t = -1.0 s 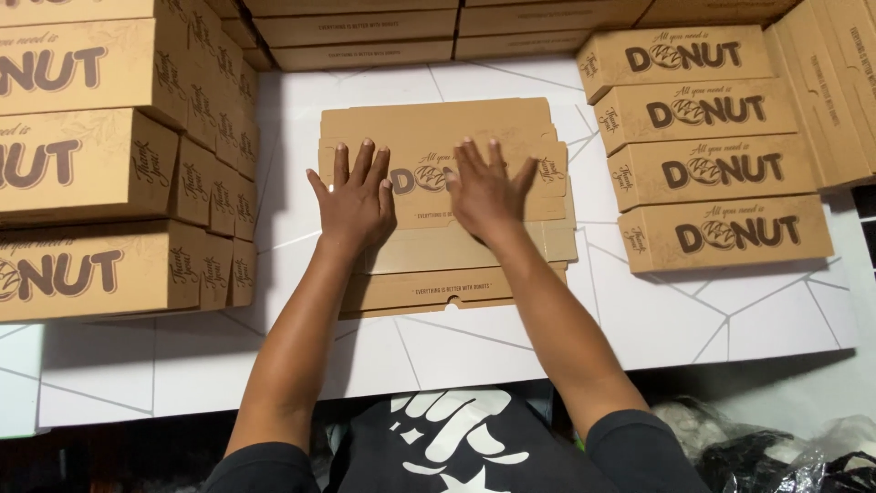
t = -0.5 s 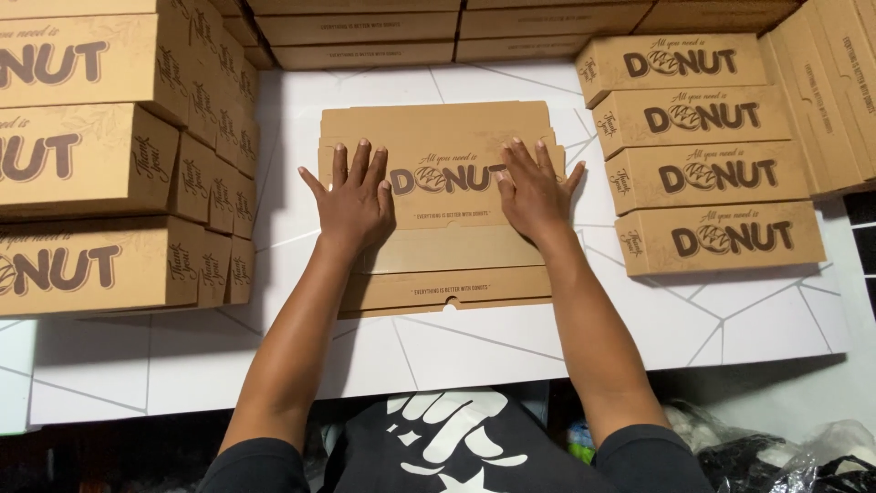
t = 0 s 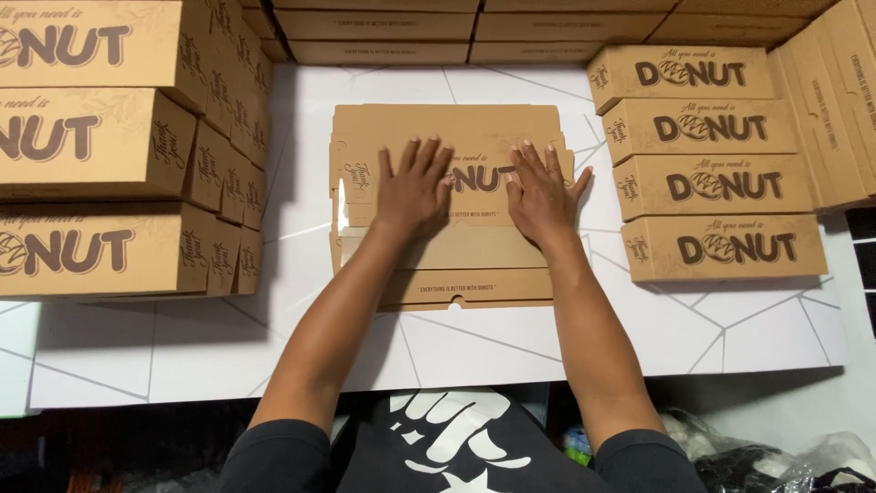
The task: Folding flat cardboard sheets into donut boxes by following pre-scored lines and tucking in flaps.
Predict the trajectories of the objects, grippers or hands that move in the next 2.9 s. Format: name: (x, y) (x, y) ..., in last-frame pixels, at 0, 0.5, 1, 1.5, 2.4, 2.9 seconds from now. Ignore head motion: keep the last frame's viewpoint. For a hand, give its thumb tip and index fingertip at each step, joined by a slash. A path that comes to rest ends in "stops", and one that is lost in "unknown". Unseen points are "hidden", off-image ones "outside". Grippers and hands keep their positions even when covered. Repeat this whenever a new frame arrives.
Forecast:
left hand: (448, 180)/(449, 150) (410, 170)/(411, 143) (477, 187)/(475, 157) (386, 173)/(383, 145) (478, 186)/(479, 157) (404, 180)/(408, 147)
right hand: (510, 179)/(513, 152) (434, 180)/(434, 157) (498, 178)/(499, 156) (500, 173)/(501, 150) (507, 177)/(506, 156) (445, 174)/(444, 145)

